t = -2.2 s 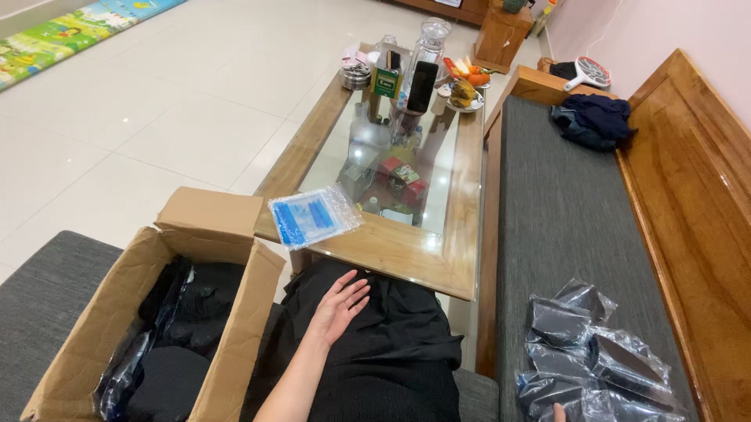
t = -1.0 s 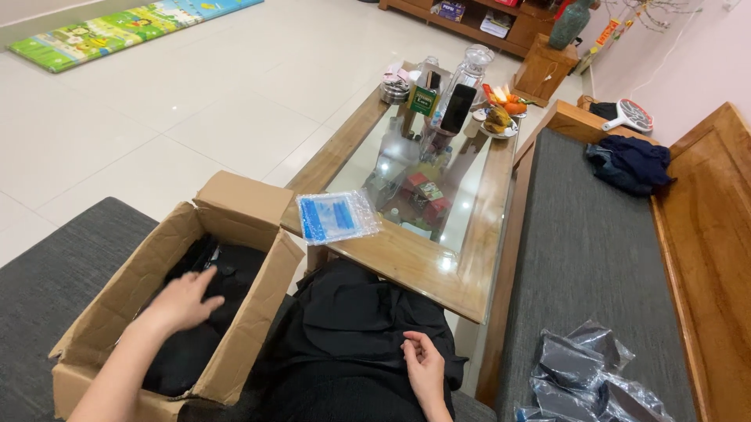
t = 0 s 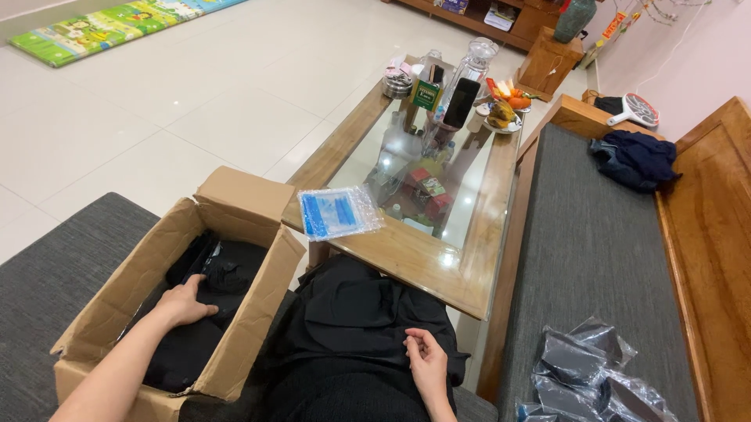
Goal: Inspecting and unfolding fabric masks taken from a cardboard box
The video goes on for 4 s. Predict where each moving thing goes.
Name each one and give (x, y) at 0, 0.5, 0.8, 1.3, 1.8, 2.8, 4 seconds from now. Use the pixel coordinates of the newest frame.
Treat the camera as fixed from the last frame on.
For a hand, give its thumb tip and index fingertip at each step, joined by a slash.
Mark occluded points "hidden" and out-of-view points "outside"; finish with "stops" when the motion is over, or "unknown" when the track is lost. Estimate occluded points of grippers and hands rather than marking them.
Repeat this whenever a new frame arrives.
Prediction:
left hand: (219, 309)/(204, 276) (225, 296)/(199, 265) (227, 295)/(205, 269) (224, 296)/(207, 273) (187, 307)/(179, 284) (186, 355)/(215, 321) (180, 354)/(200, 324)

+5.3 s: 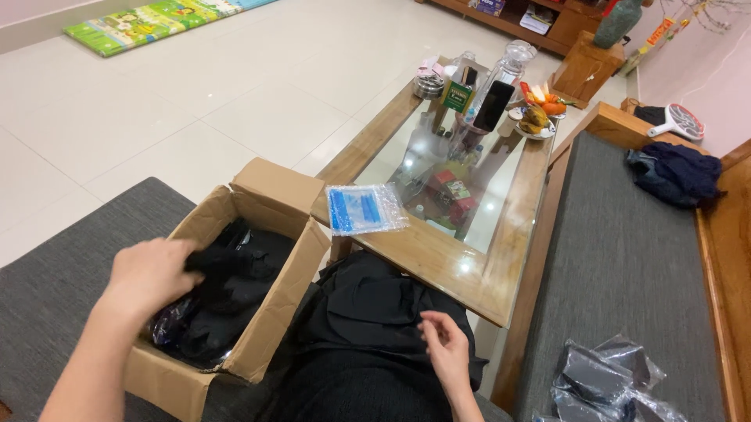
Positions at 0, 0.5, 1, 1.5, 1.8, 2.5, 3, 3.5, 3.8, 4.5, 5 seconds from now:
stack of black fabric masks: (211, 267) (426, 263) (446, 259) (423, 260) (411, 279) (402, 275) (398, 276) (399, 277) (397, 274) (399, 271) (386, 269)
left hand: (201, 282)/(201, 254) (411, 261)/(422, 240) (438, 261)/(449, 244) (431, 288)/(426, 278) (416, 287)/(414, 284) (409, 283)/(407, 276) (400, 284)/(400, 279) (407, 286)/(396, 274) (404, 282)/(394, 271) (408, 290)/(394, 272) (393, 284)/(387, 275)
right hand: (425, 323)/(419, 317) (421, 270)/(427, 250) (444, 265)/(454, 256) (433, 270)/(440, 260) (420, 286)/(427, 275) (419, 286)/(427, 276) (416, 288)/(423, 274) (413, 288)/(422, 285) (412, 290)/(421, 282) (426, 276)/(423, 275) (455, 280)/(458, 280)

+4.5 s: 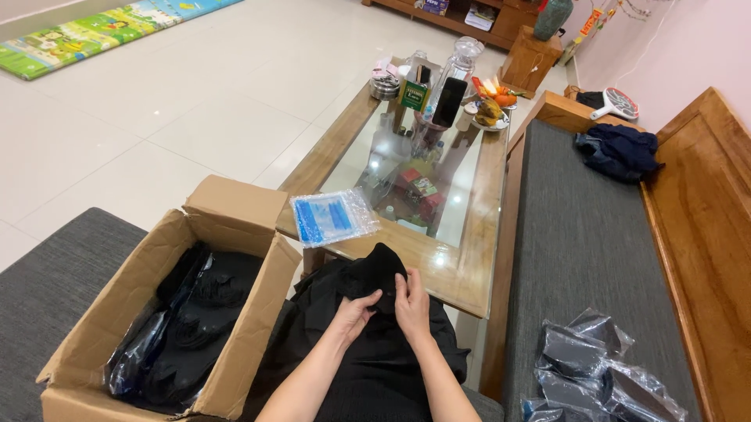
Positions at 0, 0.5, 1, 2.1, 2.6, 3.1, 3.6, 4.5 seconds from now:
black fabric mask: hidden hidden hidden (383, 271) (415, 254) (432, 261) (422, 266) (423, 265)
left hand: (386, 292)/(370, 276) (370, 288)/(363, 280) (372, 290)/(364, 279) (384, 286)/(365, 274) (373, 285)/(359, 277) (379, 291)/(362, 283) (372, 285)/(363, 277) (380, 286)/(364, 277)
right hand: (403, 276)/(399, 275) (431, 275)/(434, 275) (430, 275)/(441, 271) (385, 288)/(385, 284) (422, 274)/(421, 275) (438, 273)/(438, 276) (429, 279)/(438, 276) (386, 289)/(396, 275)

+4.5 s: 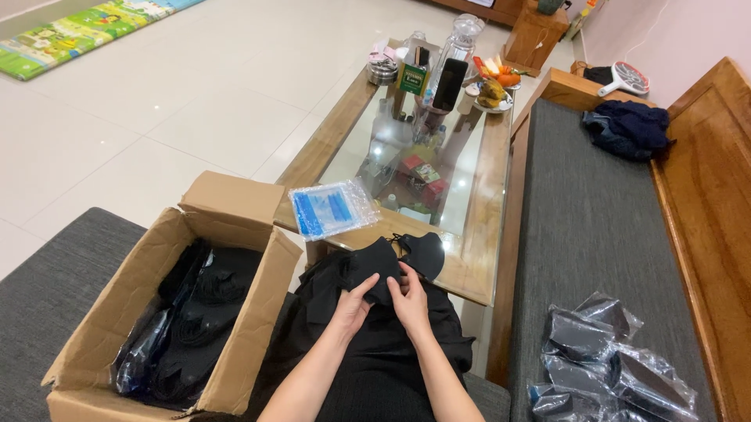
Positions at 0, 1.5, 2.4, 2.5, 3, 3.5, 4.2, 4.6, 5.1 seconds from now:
black fabric mask: hidden (418, 240) (422, 250) (421, 252) (427, 252) (427, 252) (427, 252) (427, 252) hidden
black fabric mask: hidden hidden hidden hidden hidden hidden hidden (398, 264) (427, 244)
right hand: (387, 278)/(397, 264) (423, 262)/(427, 262) (427, 268)/(436, 261) (427, 269)/(434, 262) (419, 272)/(416, 266) (414, 272)/(411, 261) (405, 280)/(413, 269) (398, 282)/(402, 279) (431, 263)/(435, 263)

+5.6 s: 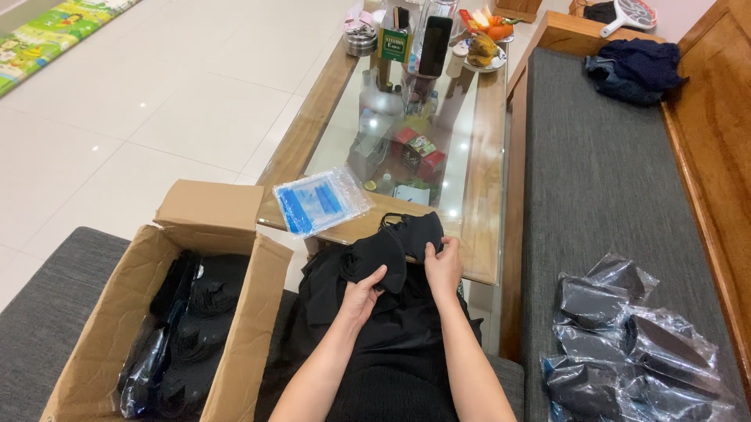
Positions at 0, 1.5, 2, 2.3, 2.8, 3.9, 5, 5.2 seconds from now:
black fabric mask: hidden hidden hidden (390, 250) (397, 228) (421, 232) stops
right hand: (429, 245)/(441, 242) (399, 249)/(405, 229) (395, 251)/(400, 236) (389, 261)/(393, 252) (412, 239)/(415, 236) (429, 241)/(438, 236) (394, 254)/(401, 229) (395, 254)/(396, 233)

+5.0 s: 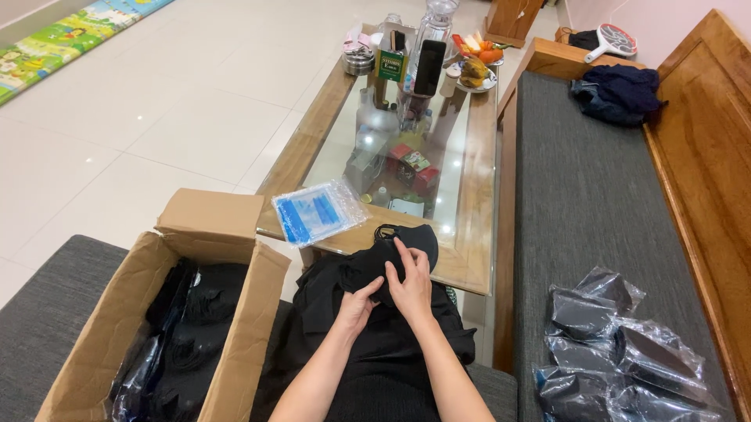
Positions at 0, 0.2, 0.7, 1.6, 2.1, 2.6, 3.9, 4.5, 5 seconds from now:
black fabric mask: hidden hidden (385, 259) (412, 237) (414, 245) (413, 244) (419, 242) stops
right hand: (389, 264)/(397, 240) (390, 265)/(392, 244) (385, 269)/(395, 262) (421, 253)/(424, 252) (424, 260)/(437, 250) (418, 255)/(427, 247) (388, 266)/(395, 249) (389, 258)/(391, 248) (386, 268)/(386, 262)

